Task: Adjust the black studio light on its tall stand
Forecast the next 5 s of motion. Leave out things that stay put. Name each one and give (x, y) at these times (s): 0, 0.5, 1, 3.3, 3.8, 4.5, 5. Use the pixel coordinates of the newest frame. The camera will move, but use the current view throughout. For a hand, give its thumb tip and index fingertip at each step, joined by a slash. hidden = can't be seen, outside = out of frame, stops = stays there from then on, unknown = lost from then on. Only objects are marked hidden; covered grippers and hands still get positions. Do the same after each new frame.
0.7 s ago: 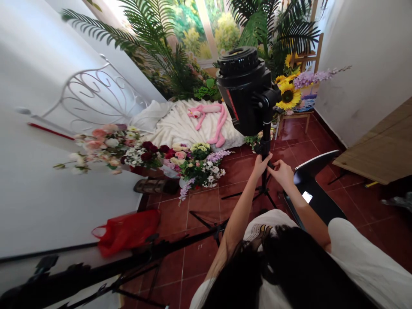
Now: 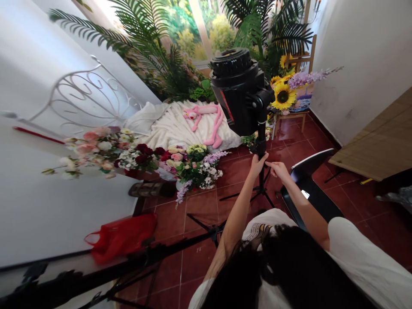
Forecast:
black red-striped studio light on stand: (241, 95) (242, 95) (254, 89) hidden hidden hidden hidden
black round-reflector studio light on stand: (80, 280) (80, 280) (80, 280) outside outside outside outside
left hand: (268, 153)/(266, 153) (253, 186)/(253, 185) (185, 254)/(178, 261) (115, 273)/(134, 252) stops
right hand: (264, 160)/(271, 171) (260, 170)/(264, 176) (228, 199)/(233, 197) (131, 249)/(149, 243) (133, 242)/(155, 239) (144, 237)/(152, 241) (142, 240)/(149, 240)

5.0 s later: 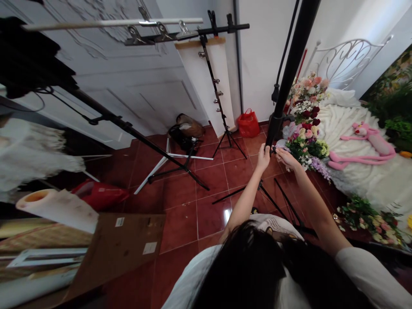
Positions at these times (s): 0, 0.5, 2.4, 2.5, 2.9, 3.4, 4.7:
black round-reflector studio light on stand: (288, 77) (288, 77) (288, 69) stops
right hand: (274, 148)/(272, 151) (273, 140)/(272, 150) (262, 146)/(267, 143) (266, 149)/(271, 144) (277, 159)/(272, 151) (276, 152)/(271, 147) unknown

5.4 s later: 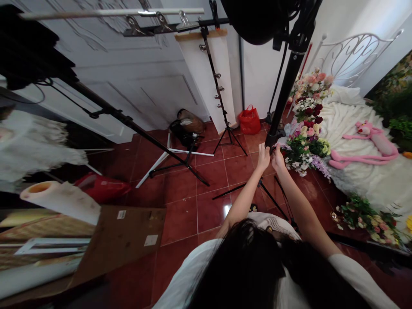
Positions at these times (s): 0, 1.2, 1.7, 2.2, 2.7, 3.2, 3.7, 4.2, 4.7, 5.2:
black round-reflector studio light on stand: (292, 69) (284, 134) stops
left hand: (266, 144)/(270, 145) (388, 227)/(391, 229) (411, 255)/(401, 266) (407, 266)/(396, 263) (406, 266)/(391, 263) (408, 268)/(393, 263) (402, 267)/(403, 262) (409, 262)/(402, 258) outside/(402, 262) outside/(398, 263)
right hand: (277, 143)/(271, 147) (364, 253)/(358, 245) (377, 277)/(373, 272) (382, 266)/(377, 275) (376, 259)/(372, 275) (398, 275)/outside outside outside outside (377, 265)/(374, 267)

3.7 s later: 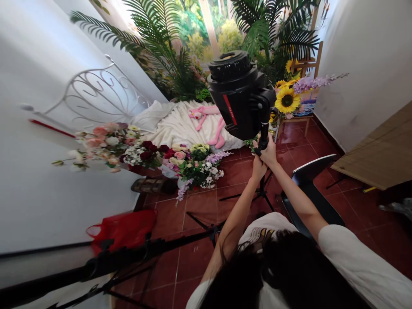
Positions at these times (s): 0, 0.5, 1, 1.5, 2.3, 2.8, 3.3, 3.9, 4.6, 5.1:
black red-striped studio light on stand: (242, 97) (232, 60) (232, 58) (233, 59) (237, 59) (236, 59) (236, 58) (235, 57) (233, 58) (253, 59)
left hand: (268, 155)/(267, 151) (264, 153)/(265, 151) (265, 154)/(266, 152) (264, 153)/(267, 156) (265, 153)/(267, 155) (265, 153)/(267, 155) (265, 153)/(267, 155) (265, 153)/(266, 155) (258, 170)/(258, 163) (208, 243)/(209, 246)
right hand: (254, 141)/(259, 137) (253, 124)/(256, 117) (265, 151)/(270, 142) (266, 171)/(269, 170) (266, 171)/(270, 168) (266, 169)/(271, 169) (266, 169)/(271, 170) (268, 164)/(272, 174) (258, 175)/(261, 182) (233, 186)/(238, 191)

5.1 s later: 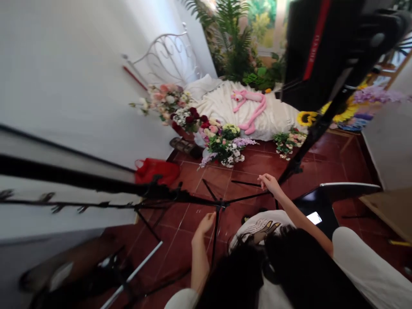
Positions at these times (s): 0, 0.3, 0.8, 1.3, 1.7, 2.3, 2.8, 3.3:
black round-reflector studio light on stand: (84, 180) (84, 180) (10, 134) (16, 135) (9, 135) outside outside outside
left hand: (216, 212)/(216, 216) (181, 209)/(180, 207) (160, 195)/(165, 187) (162, 195)/(169, 187) (162, 194)/(169, 187) (161, 193)/(165, 186) (165, 193)/(157, 189) (161, 194)/(173, 186)
right hand: (258, 174)/(259, 180) (227, 180)/(232, 184) (174, 181)/(184, 186) (175, 185)/(177, 184) (182, 185)/(177, 181) (167, 191)/(166, 183) (132, 203)/(144, 193) (95, 194)/(111, 183)

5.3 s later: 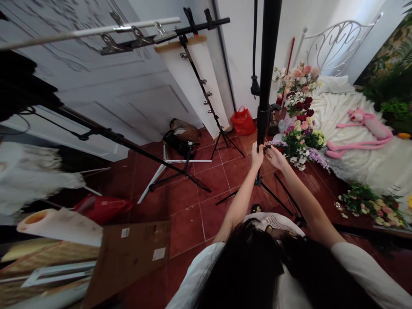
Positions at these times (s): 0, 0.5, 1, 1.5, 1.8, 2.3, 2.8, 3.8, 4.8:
black red-striped studio light on stand: hidden hidden hidden hidden (399, 240) (399, 240) outside outside outside
black round-reflector studio light on stand: (268, 56) (267, 58) (268, 59) (288, 136) stops
right hand: (269, 145)/(264, 147) (269, 140)/(262, 147) (265, 140)/(270, 148) (288, 174)/(284, 174) (317, 194)/(314, 194) (355, 234)/(354, 233) (388, 254)/(378, 253) outside outside

